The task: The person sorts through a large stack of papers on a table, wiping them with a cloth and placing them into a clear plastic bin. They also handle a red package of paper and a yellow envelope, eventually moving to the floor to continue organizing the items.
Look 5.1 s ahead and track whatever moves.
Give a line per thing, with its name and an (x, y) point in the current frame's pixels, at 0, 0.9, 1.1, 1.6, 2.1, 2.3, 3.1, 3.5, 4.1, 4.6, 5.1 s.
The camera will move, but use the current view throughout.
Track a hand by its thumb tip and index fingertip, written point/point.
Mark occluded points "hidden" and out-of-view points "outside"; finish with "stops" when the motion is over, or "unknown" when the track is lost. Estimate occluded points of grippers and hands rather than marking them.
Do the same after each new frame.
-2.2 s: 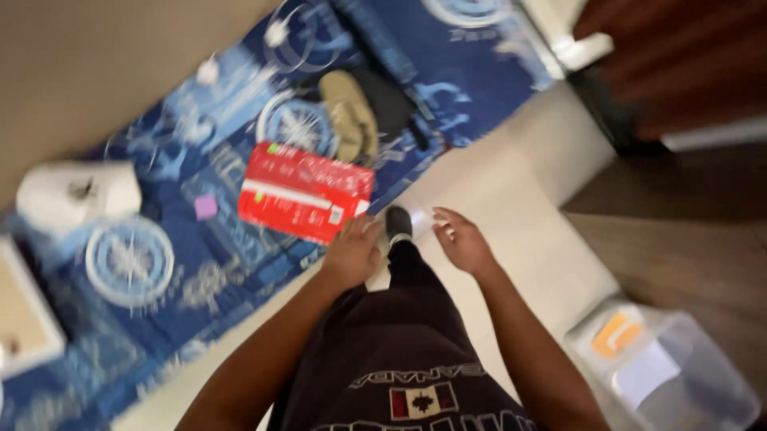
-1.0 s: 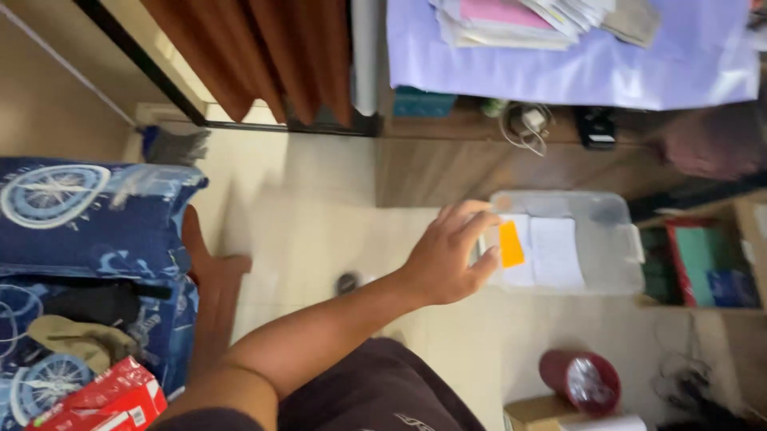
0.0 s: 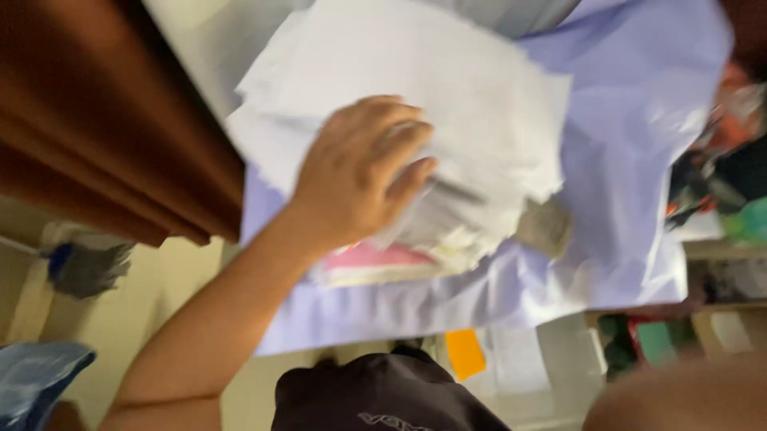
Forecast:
sheaf of white printed papers: (461, 108) (461, 108) (461, 108) (460, 97) (464, 71) (465, 71) outside outside outside outside outside
left hand: (428, 169)/(425, 139) (458, 163)/(416, 93) (458, 170)/(414, 91) (468, 183)/(417, 91) (468, 162)/(415, 91) (441, 137)/(434, 75) outside outside outside outside outside
right hand: (687, 96)/(660, 78) (507, 119)/(488, 43) (531, 116)/(504, 39) (542, 124)/(527, 30) (565, 81)/(563, 8) (557, 72)/(539, 34) outside outside outside outside outside

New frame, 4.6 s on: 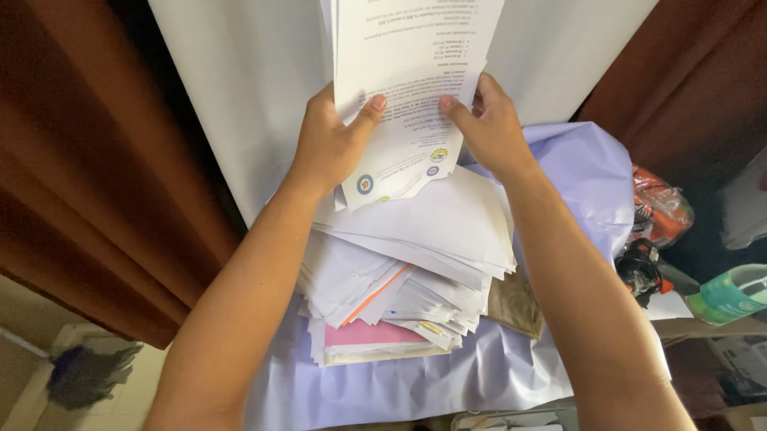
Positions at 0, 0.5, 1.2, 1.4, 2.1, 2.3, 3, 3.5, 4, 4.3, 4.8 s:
sheaf of white printed papers: (407, 78) (411, 79) (406, 82) (420, 73) (437, 106) (522, 114) outside outside outside outside outside
left hand: (382, 94)/(381, 83) (382, 78)/(383, 74) (385, 90)/(387, 81) (384, 57)/(392, 56) (392, 150)/(393, 136) (391, 187)/(408, 151) outside outside outside outside outside
right hand: (446, 95)/(451, 81) (455, 76)/(458, 67) (447, 90)/(441, 84) (462, 65)/(457, 61) (454, 148)/(453, 136) (474, 180)/(475, 166) outside outside outside outside outside

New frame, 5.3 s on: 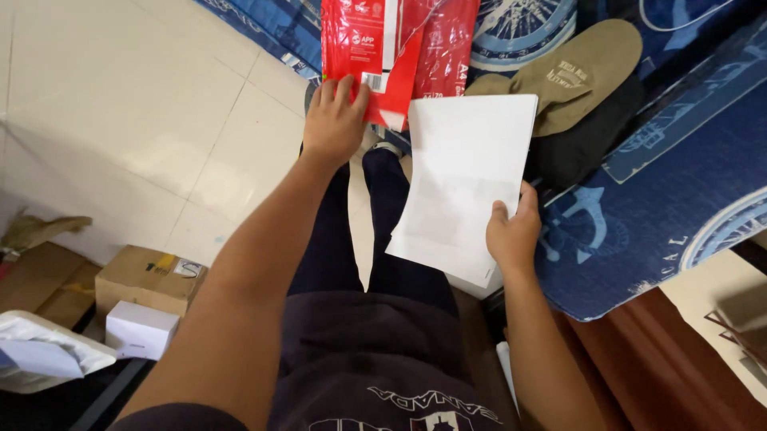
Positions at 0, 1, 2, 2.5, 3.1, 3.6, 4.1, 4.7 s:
sheaf of white printed papers: (465, 187) (348, 152) (254, 158) (271, 155) (271, 147) (269, 138) (265, 126) (338, 141)
red A4 paper package: (395, 42) (358, 47) (313, 60) (323, 32) (324, 15) outside outside outside
left hand: (363, 117)/(364, 86) (311, 134)/(314, 128) (230, 125)/(230, 121) (248, 125)/(247, 122) (244, 126)/(245, 122) (242, 108)/(245, 106) (243, 97)/(247, 96) (305, 115)/(308, 109)
right hand: (499, 203)/(513, 182) (416, 143)/(399, 133) (354, 117)/(374, 77) (374, 87)/(377, 65) (346, 67)/(376, 20) (347, 51)/(367, 7) (330, 28)/outside (404, 47)/(414, 13)

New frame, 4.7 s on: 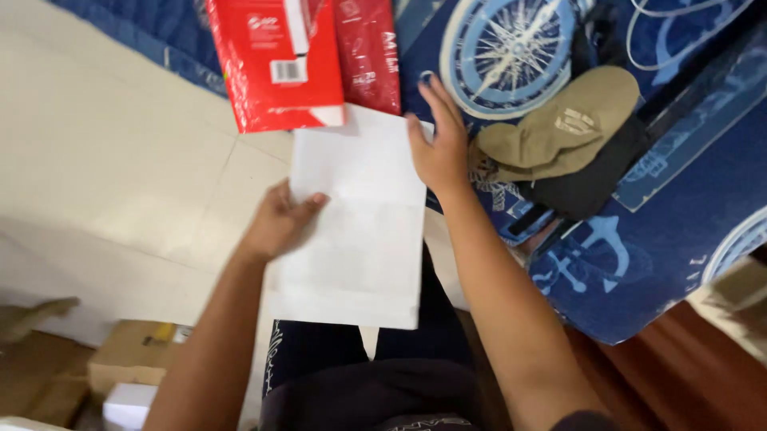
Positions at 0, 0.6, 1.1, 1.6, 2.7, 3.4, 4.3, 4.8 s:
sheaf of white printed papers: (357, 215) (482, 180) (391, 171) (246, 182) outside outside outside (191, 24)
red A4 paper package: (306, 50) (306, 50) (306, 50) outside outside outside outside outside
khaki cap: (557, 126) (601, 125) (643, 31) (643, 31) hidden hidden hidden hidden
left hand: (323, 197)/(323, 188) (462, 175)/(459, 162) (355, 177)/(348, 165) (197, 192)/(211, 176) outside outside outside (108, 21)/(130, 16)
right hand: (414, 120)/(422, 89) (532, 159)/(521, 176) (505, 107)/(500, 115) outside outside outside outside outside

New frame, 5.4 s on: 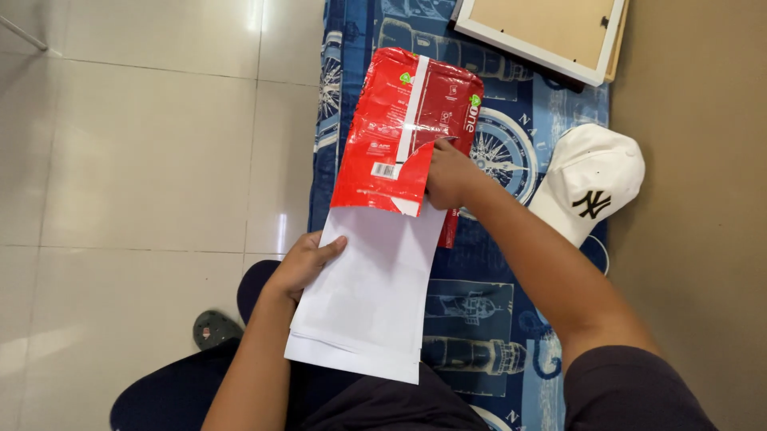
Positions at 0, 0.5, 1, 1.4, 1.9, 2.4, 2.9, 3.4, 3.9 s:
sheaf of white printed papers: (372, 281) (372, 285) (370, 289) (395, 267) (386, 289) (380, 271) (370, 254) hidden hidden
red A4 paper package: (410, 132) (411, 134) (408, 136) (429, 135) (414, 173) (405, 181) (403, 180) (407, 169) (487, 151)
left hand: (345, 239)/(353, 243) (342, 249)/(351, 251) (339, 252)/(349, 254) (373, 231)/(380, 232) (361, 275)/(357, 271) (350, 229)/(350, 221) (364, 237)/(365, 226) (372, 222)/(373, 211) (404, 195)/(407, 198)
right hand: (432, 189)/(407, 175) (486, 187)/(476, 190) (496, 192)/(501, 194) (471, 211)/(468, 219) (456, 114)/(482, 93) (445, 134)/(461, 104) (443, 138)/(457, 115) (440, 141)/(483, 112) (488, 129)/(504, 103)

